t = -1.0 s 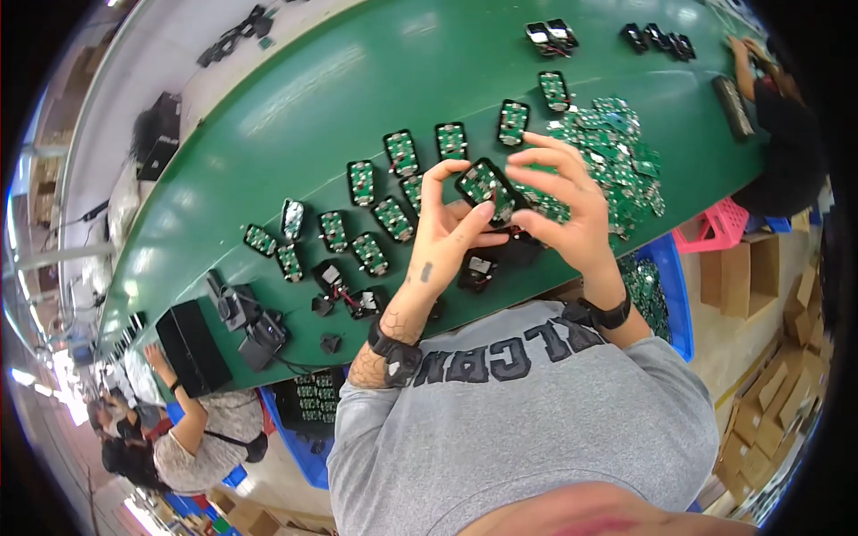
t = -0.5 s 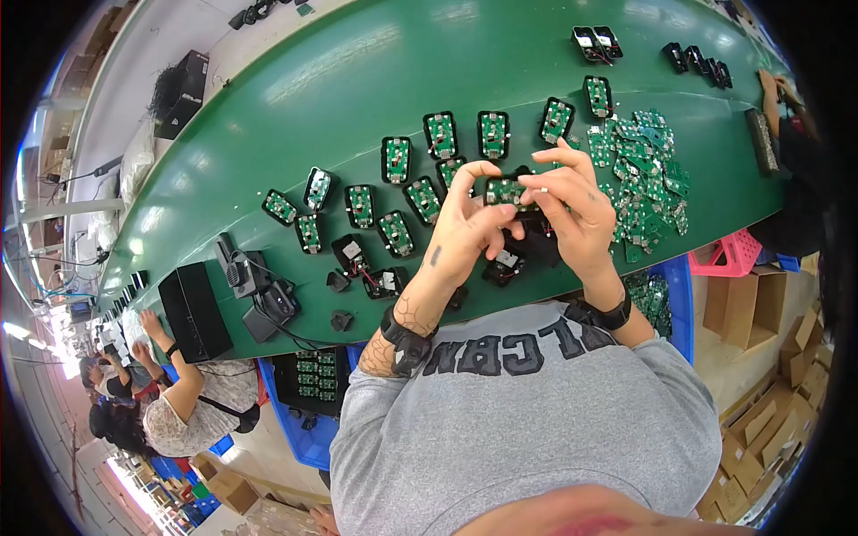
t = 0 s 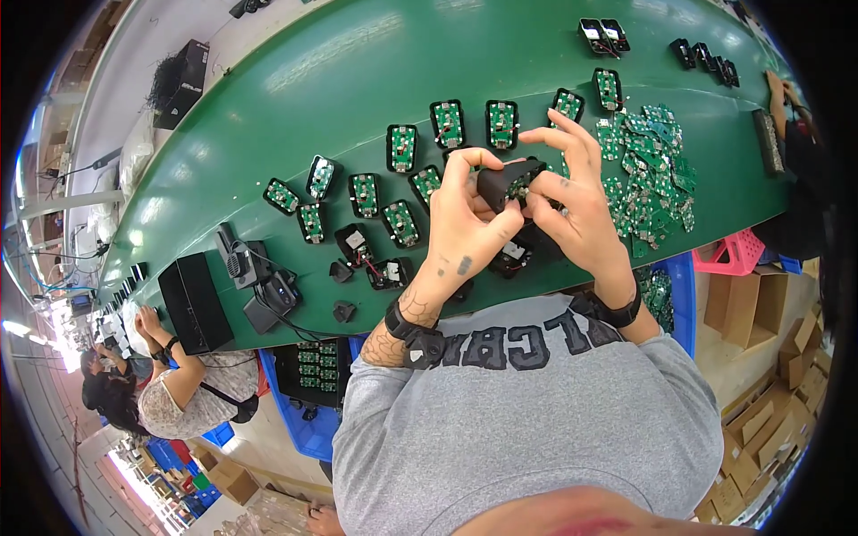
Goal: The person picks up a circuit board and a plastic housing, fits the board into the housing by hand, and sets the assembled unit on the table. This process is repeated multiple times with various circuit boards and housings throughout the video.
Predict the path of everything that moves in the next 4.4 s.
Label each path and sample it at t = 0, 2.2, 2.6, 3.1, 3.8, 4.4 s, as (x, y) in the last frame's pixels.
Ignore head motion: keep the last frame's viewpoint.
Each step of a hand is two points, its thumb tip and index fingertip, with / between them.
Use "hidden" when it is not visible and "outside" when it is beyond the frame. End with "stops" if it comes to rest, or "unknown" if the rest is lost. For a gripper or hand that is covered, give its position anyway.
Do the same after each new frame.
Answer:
black housing with green circuit board: (511, 185) (522, 211) (465, 181) (467, 144) (403, 67) (403, 67)
black plastic housing: (593, 36) (593, 36) (593, 36) (593, 36) (593, 36) (575, 34)
left hand: (513, 201)/(491, 163) (511, 219)/(521, 199) (507, 193)/(484, 161) (496, 146)/(486, 122) (529, 35)/(511, 32) (541, 32)/(542, 38)
right hand: (538, 199)/(538, 198) (548, 231)/(549, 220) (520, 183)/(529, 175) (531, 195)/(527, 150) (655, 135)/(654, 129) (628, 146)/(629, 131)

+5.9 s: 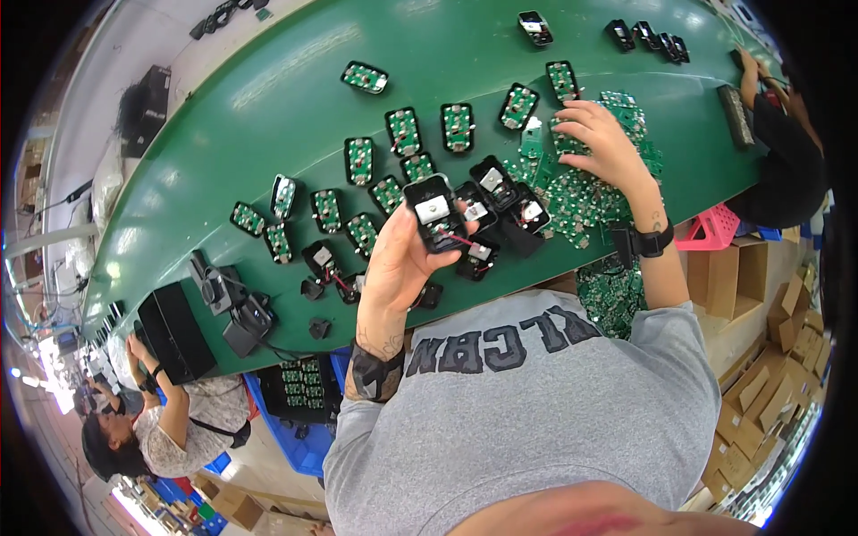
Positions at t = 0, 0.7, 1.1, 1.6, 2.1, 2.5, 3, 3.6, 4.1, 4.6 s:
black plastic housing: (434, 213) (442, 220) (440, 210) (450, 214) (472, 235) (477, 232) (482, 225) (462, 198) (464, 203) (451, 199)
green circuit board: hidden (547, 151) (541, 199) (508, 226) (485, 224) (487, 222) (488, 216) (466, 189) (473, 196) (475, 191)
left hand: (400, 210)/(438, 190) (410, 215)/(442, 195) (415, 204)/(448, 185) (424, 208)/(455, 183) (473, 222)/(469, 175) (476, 227)/(474, 180) (479, 231)/(487, 171) (473, 201)/(446, 154) (484, 213)/(472, 172) (468, 209)/(445, 172)
right hand: (571, 154)/(560, 130) (540, 169)/(539, 135) (527, 237)/(539, 154) (495, 269)/(509, 189) (508, 255)/(474, 200) (505, 256)/(475, 193) (492, 211)/(481, 176) (504, 204)/(498, 183) (503, 192)/(502, 192) (494, 205)/(499, 204)

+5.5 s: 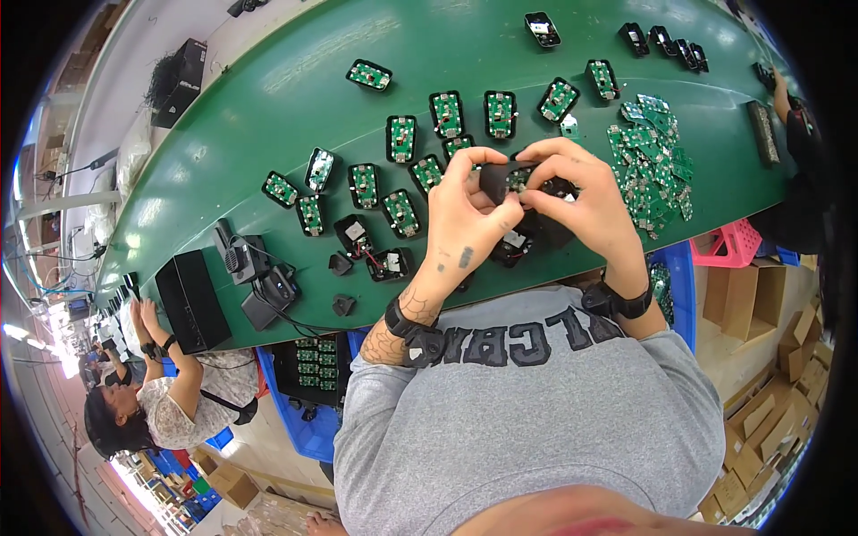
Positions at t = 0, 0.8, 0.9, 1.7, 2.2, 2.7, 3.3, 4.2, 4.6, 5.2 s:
black plastic housing: (509, 182) (494, 180) (494, 174) (477, 101) (426, 59) stops
black plastic housing: (542, 29) (542, 29) (542, 29) (542, 29) (542, 29) (515, 28) (505, 181) (529, 201) (536, 207) (535, 189)
green circuit board: (519, 181) (503, 175) (501, 168) (475, 102) (425, 63) stops
green circuit board: hidden hidden hidden hidden hidden hidden (628, 140) (534, 202) (536, 207) (520, 197)
left hand: (514, 198)/(496, 164) (503, 194)/(497, 166) (506, 193)/(494, 162) (472, 103)/(460, 75) (454, 32)/(446, 23) (499, 26)/(494, 27) (491, 208)/(490, 157) (525, 214)/(525, 165) (527, 214)/(527, 150) (518, 213)/(521, 151)
right hand: (533, 201)/(540, 192) (535, 192)/(531, 184) (536, 184)/(534, 174) (554, 174)/(544, 136) (640, 171)/(638, 144) (611, 139)/(615, 132) (626, 170)/(618, 146) (574, 230)/(556, 211) (569, 230)/(548, 211) (540, 201)/(527, 167)

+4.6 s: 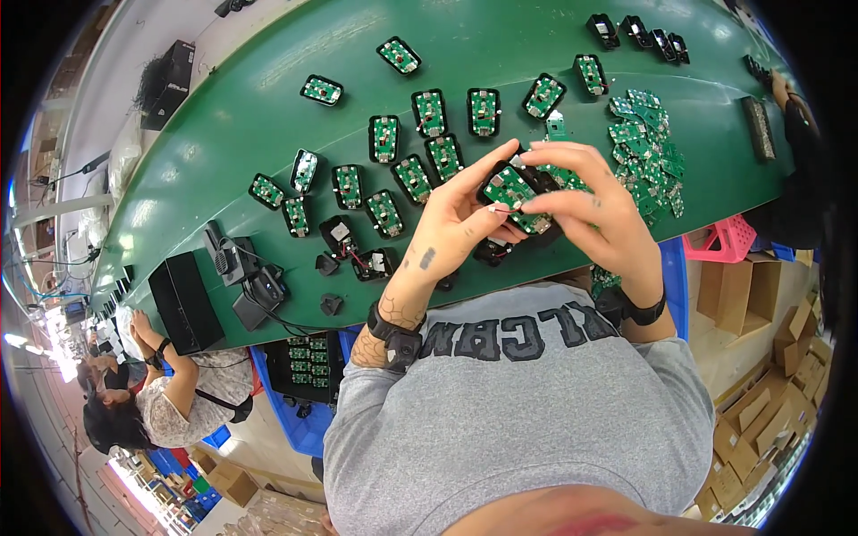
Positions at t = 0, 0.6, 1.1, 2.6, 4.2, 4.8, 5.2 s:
black plastic housing: (516, 198) (511, 181) (516, 174) (515, 163) (502, 176) (512, 180) (502, 166)
green circuit board: (517, 198) (504, 188) (508, 175) (518, 164) (500, 175) (510, 180) (512, 165)
left hand: (509, 205)/(508, 140) (500, 204)/(503, 141) (504, 181)/(500, 135) (516, 178)/(510, 138) (501, 177)/(509, 157) (502, 176)/(510, 161) (512, 181)/(500, 138)
right hand: (552, 222)/(529, 203) (523, 193)/(509, 158) (532, 207)/(527, 197) (546, 174)/(550, 170) (532, 202)/(533, 185) (538, 187)/(535, 175) (528, 172)/(533, 165)

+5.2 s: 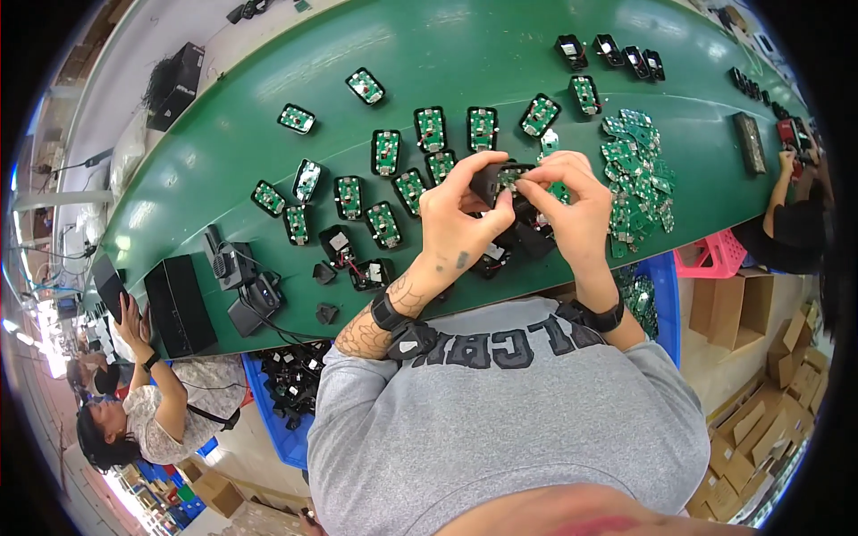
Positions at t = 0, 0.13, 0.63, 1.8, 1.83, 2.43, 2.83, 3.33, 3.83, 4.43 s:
black plastic housing: (500, 182) (506, 176) (459, 73) (420, 77) stops
black plastic housing: (571, 52) (571, 52) (571, 52) (544, 102) (539, 114) (527, 186) (530, 180) (526, 172) (540, 177) (493, 174)
green circuit board: (509, 182) (513, 175) (459, 73) (420, 77) stops
green circuit board: hidden hidden hidden (581, 163) (588, 159) (545, 173) (533, 184) (523, 176) (547, 174) (507, 163)
left hand: (508, 197)/(499, 156) (509, 189)/(499, 148) (454, 76)/(453, 67) (547, 135)/(533, 75) (541, 156)/(526, 87) (530, 236)/(521, 152) (529, 221)/(517, 143) (529, 209)/(510, 132) (530, 212)/(529, 134) (498, 195)/(505, 140)
right hand: (524, 190)/(529, 183) (520, 187)/(523, 179) (602, 158)/(605, 145) (594, 188)/(589, 157) (597, 188)/(595, 154) (566, 214)/(543, 160) (546, 228)/(539, 180) (542, 213)/(532, 179) (550, 179)/(548, 139) (513, 164)/(504, 123)

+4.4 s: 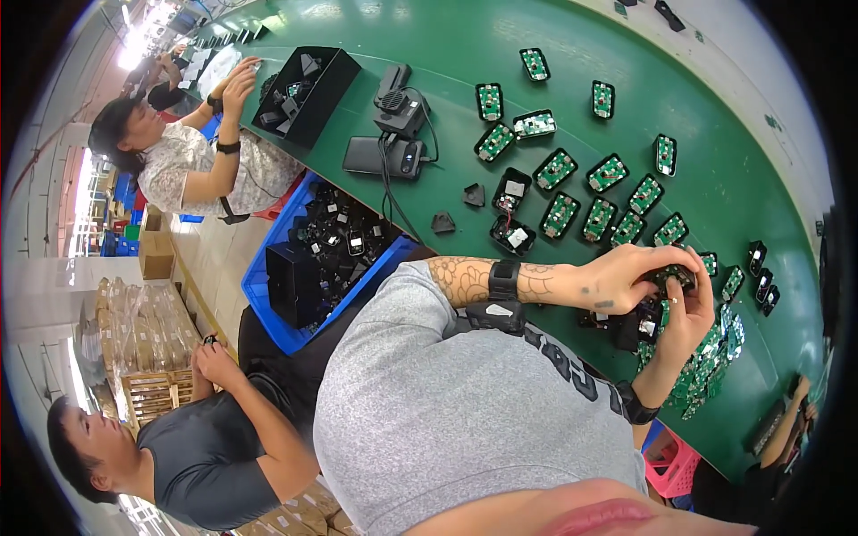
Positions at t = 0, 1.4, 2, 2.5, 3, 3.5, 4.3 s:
black plastic housing: (672, 275) (653, 252) (654, 254) (652, 256) (650, 260) (651, 270) (654, 271)
green circuit board: (674, 275) (657, 259) (657, 261) (655, 263) (651, 270) stops
left hand: (653, 286)/(695, 264) (645, 265)/(658, 233) (644, 266)/(657, 235) (640, 268)/(657, 238) (639, 275)/(657, 246) (644, 290)/(664, 256) (644, 273)/(660, 252)
right hand: (672, 277)/(691, 249) (655, 279)/(650, 284) (671, 279)/(662, 275) (655, 287)/(650, 294) (647, 286)/(645, 289) (650, 293)/(648, 287) (672, 296)/(665, 285)

